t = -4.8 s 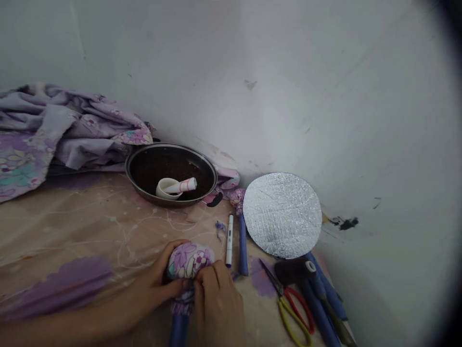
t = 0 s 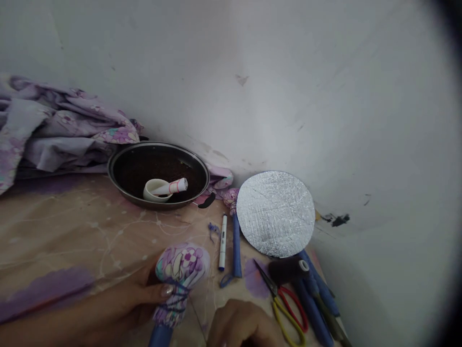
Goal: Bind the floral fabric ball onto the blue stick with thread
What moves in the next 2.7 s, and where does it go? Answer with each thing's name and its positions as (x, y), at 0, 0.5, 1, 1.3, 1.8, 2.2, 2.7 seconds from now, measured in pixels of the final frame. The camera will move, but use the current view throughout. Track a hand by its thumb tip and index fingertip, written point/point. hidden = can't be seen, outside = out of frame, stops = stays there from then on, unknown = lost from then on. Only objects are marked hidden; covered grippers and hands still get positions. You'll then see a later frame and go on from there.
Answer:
right hand: outside (201, 306)/(195, 313) (209, 304)/(187, 304) (206, 300)/(186, 305) (207, 302)/(186, 309) stops

